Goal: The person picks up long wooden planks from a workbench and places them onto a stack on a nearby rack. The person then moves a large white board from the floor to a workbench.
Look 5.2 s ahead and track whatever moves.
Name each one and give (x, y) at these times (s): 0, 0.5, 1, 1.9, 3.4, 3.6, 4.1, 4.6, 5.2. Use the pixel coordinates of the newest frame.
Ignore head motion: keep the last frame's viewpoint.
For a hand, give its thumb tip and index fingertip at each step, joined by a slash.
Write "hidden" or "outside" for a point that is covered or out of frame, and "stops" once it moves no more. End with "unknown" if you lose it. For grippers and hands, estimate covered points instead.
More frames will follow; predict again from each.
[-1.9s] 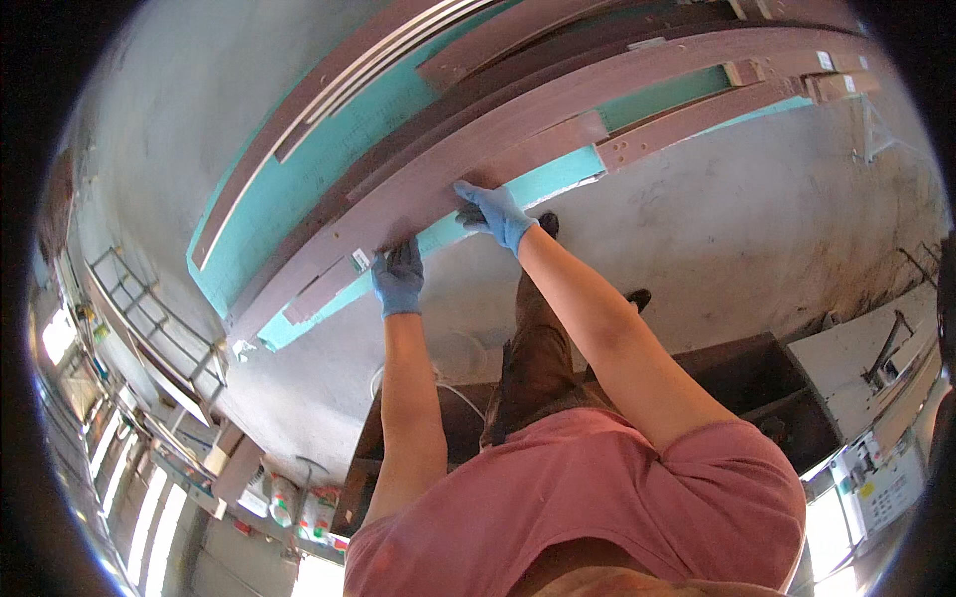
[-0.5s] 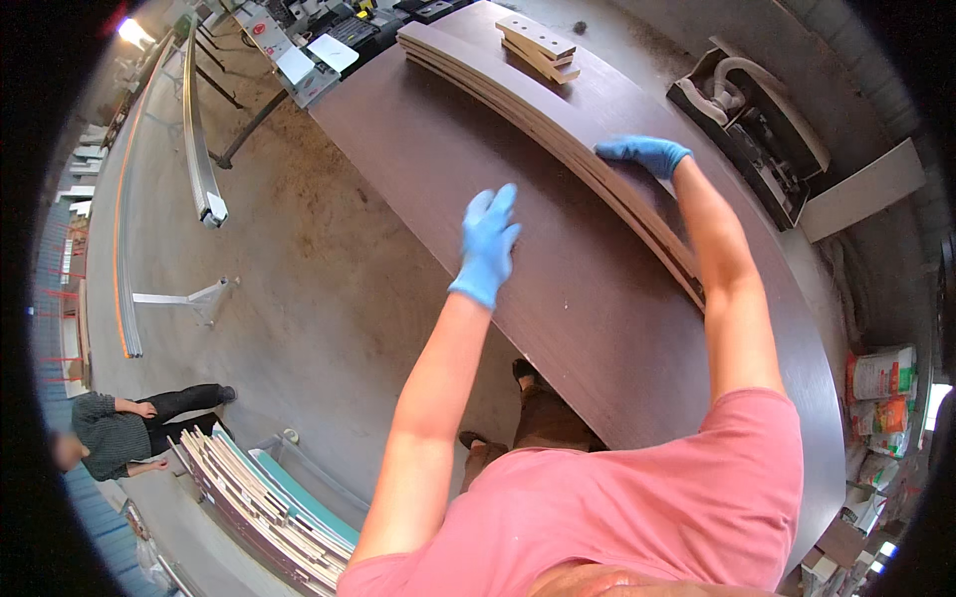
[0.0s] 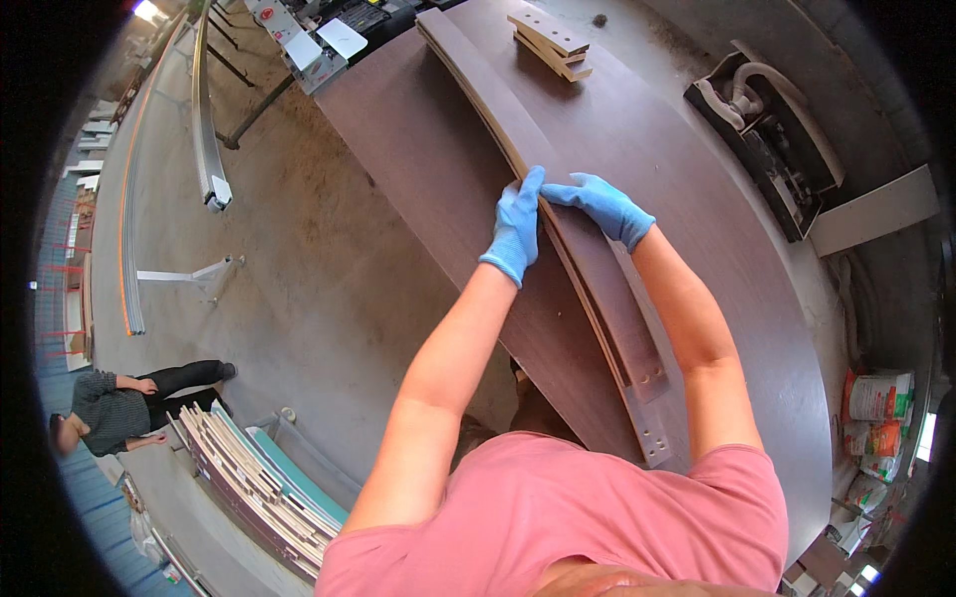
bundle of long brown planks: (553, 201) (546, 312) (533, 412) (456, 459) outside outside outside outside outside
left hand: (532, 170)/(533, 178) (539, 256)/(541, 258) (541, 358)/(524, 336) (469, 391)/(479, 364) outside outside outside stops
right hand: (545, 189)/(549, 196) (544, 292)/(553, 301) (556, 433)/(573, 410) (526, 516)/(524, 462) outside outside outside outside outside

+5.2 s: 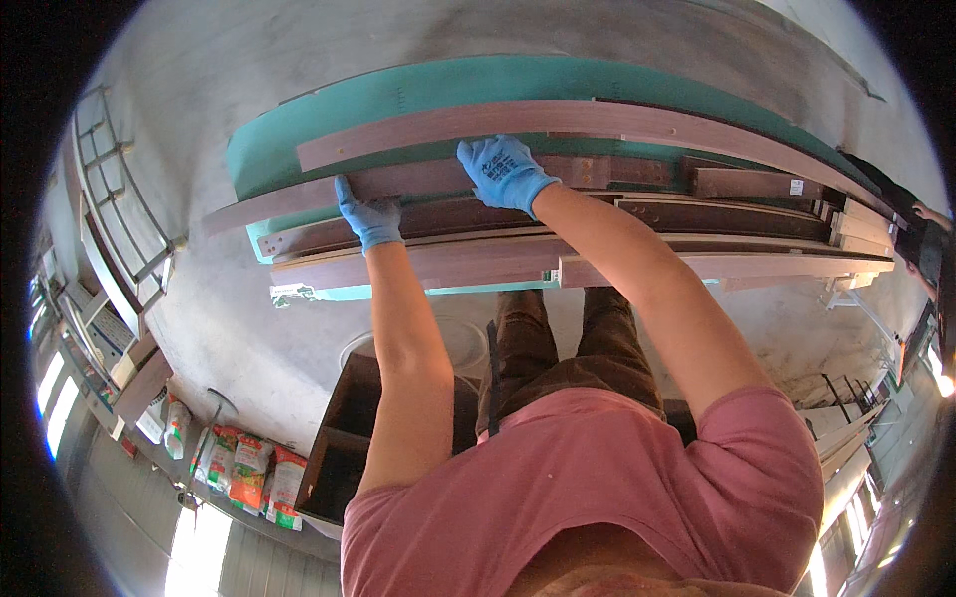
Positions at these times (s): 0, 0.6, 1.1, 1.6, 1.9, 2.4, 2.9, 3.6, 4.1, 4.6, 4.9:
bundle of long brown planks: (411, 182) (417, 161) stops
stack of short drilled wood blocks: (677, 532) (677, 532) (677, 532) (677, 532) (677, 532) (677, 532) (681, 523) (742, 504) (798, 428) (835, 389) (859, 343)
left hand: (338, 177)/(350, 159) (381, 209)/(353, 208) (685, 302)/(692, 259) (717, 374)/(722, 355) (733, 373)/(732, 370) (709, 517)/(709, 511) (684, 525)/(676, 522) (744, 510)/(743, 500) (801, 431)/(806, 406) (836, 386)/(834, 361) (859, 341)/(858, 316)
right hand: (484, 180)/(468, 148) (477, 198)/(461, 158) (654, 362)/(669, 350) (687, 475)/(686, 478) (680, 517)/(666, 533) (661, 543)/(653, 536) (680, 526)/(677, 521) (737, 500)/(735, 501) (788, 429)/(796, 413) (827, 393)/(836, 366) (846, 350)/(852, 319)

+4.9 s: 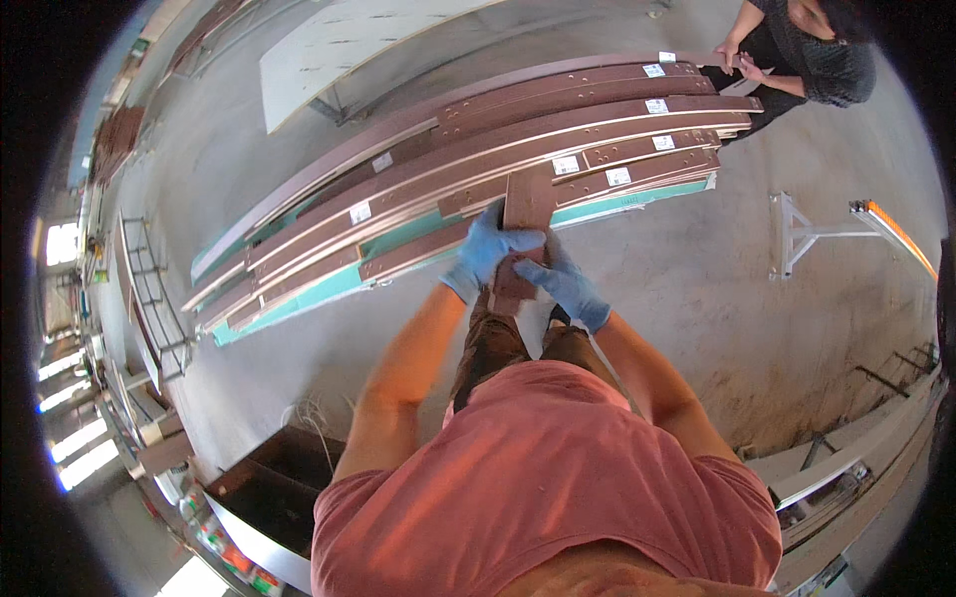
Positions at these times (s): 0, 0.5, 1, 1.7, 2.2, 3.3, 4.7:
stack of short drilled wood blocks: (523, 236) (512, 115) (523, 117) (528, 106) (528, 106) (521, 108) (521, 108)
left hand: (538, 234)/(528, 205) (525, 117)/(521, 103) (533, 121)/(532, 108) (524, 120)/(524, 81) (532, 124)/(526, 79) (460, 167)/(432, 128) (304, 350)/(303, 358)
right hand: (519, 266)/(532, 220) (499, 259)/(519, 249) (484, 242)/(504, 237) (489, 239)/(503, 238) (489, 238)/(505, 239) (497, 260)/(511, 253) (415, 331)/(438, 317)

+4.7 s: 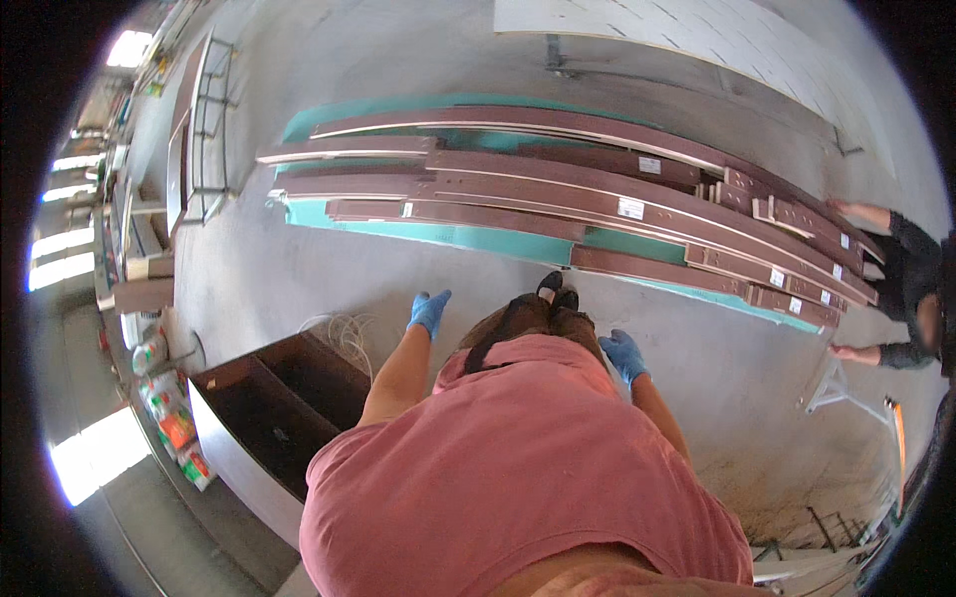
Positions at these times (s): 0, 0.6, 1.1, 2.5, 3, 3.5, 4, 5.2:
wheeled cart with green board and stacked planks: (575, 194) (575, 194) (588, 225) (566, 180) (568, 168) (591, 174) (560, 186) (556, 193)
left hand: (451, 294)/(430, 297) (342, 245)/(340, 251) (295, 220)/(305, 233) (309, 220)/(314, 229) (310, 216)/(315, 225) (316, 214)/(320, 229) (325, 216)/(321, 226) (297, 213)/(305, 220)
right hand: (600, 338)/(614, 331) (516, 277)/(526, 281) (502, 262)/(517, 271) (385, 240)/(414, 253) (382, 239)/(411, 250) (390, 237)/(417, 250) (395, 239)/(418, 256) (393, 240)/(405, 242)

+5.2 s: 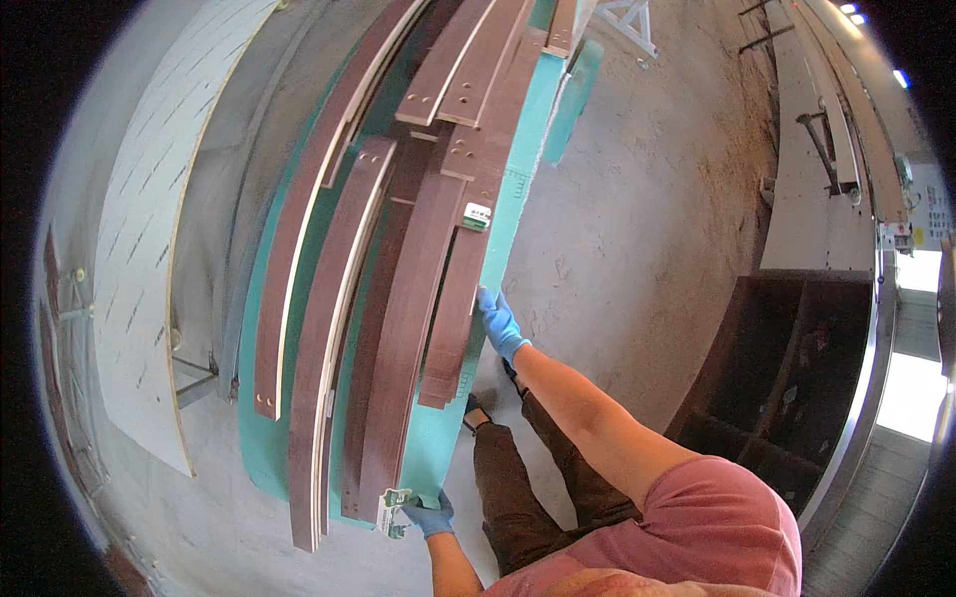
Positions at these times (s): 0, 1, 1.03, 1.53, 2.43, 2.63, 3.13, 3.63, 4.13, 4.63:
wheeled cart with green board and stacked planks: (441, 97) (439, 60) (439, 60) (439, 60) (439, 60) (439, 60) (439, 60) (439, 60) (439, 60) (463, 62)
narrow green board strip: (574, 101) (574, 101) (574, 101) (574, 101) (574, 101) (574, 101) (573, 110) (592, 85) outside outside
left hand: (397, 491)/(411, 479) (574, 119)/(543, 90) (577, 105)/(547, 74) (558, 54)/(528, 18) (563, 54)/(538, 18) (600, 70)/(576, 38) (603, 187)/(573, 169) (609, 173)/(585, 156) (624, 188)/(600, 171) (550, 147)/(520, 116)
right hand: (480, 286)/(480, 281) (576, 124)/(573, 132) (579, 124)/(575, 133) (594, 111)/(590, 123) (607, 134)/(602, 146) (605, 147)/(603, 156) (550, 187)/(538, 175) (573, 131)/(570, 119) (590, 81)/(588, 85) (588, 24)/(591, 29)

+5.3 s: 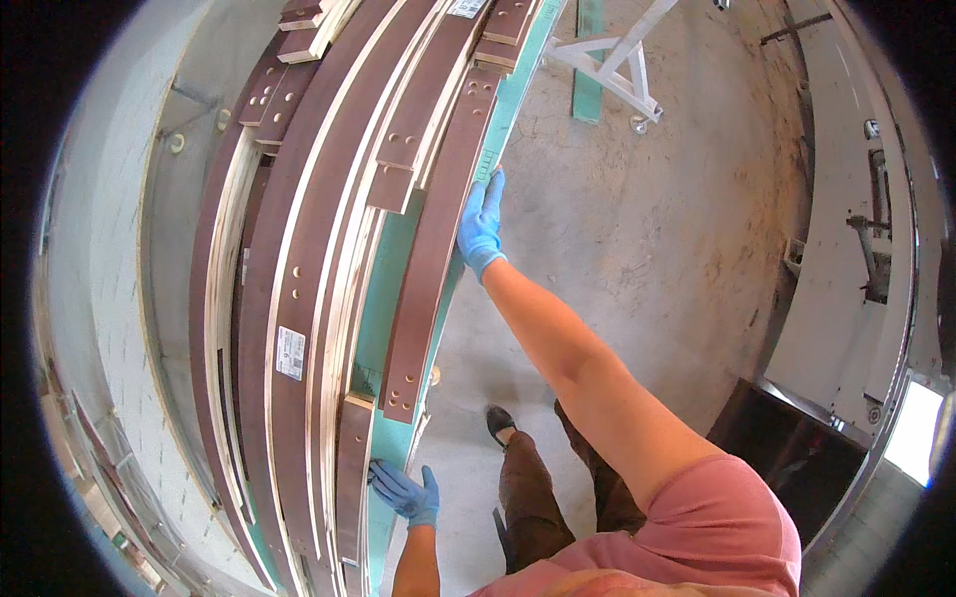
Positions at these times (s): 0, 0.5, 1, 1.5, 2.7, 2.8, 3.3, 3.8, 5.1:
wheeled cart with green board and stacked planks: (321, 298) (315, 289) (314, 300) (310, 293) (308, 342) (306, 349) (318, 354) (290, 318) (248, 284)
left hand: (422, 467)/(379, 463) (423, 466)/(378, 461) (428, 471)/(379, 460) (431, 471)/(380, 459) (448, 480)/(408, 462) (433, 533)/(391, 524) (216, 525)/(200, 525) (195, 432)/(180, 410) (202, 436)/(193, 421)
right hand: (477, 180)/(497, 163) (476, 178)/(495, 162) (475, 178)/(497, 161) (477, 178)/(498, 160) (428, 282)/(443, 254) (434, 271)/(459, 241) (376, 506)/(381, 487) (363, 444)/(370, 434) (327, 451)/(363, 442)

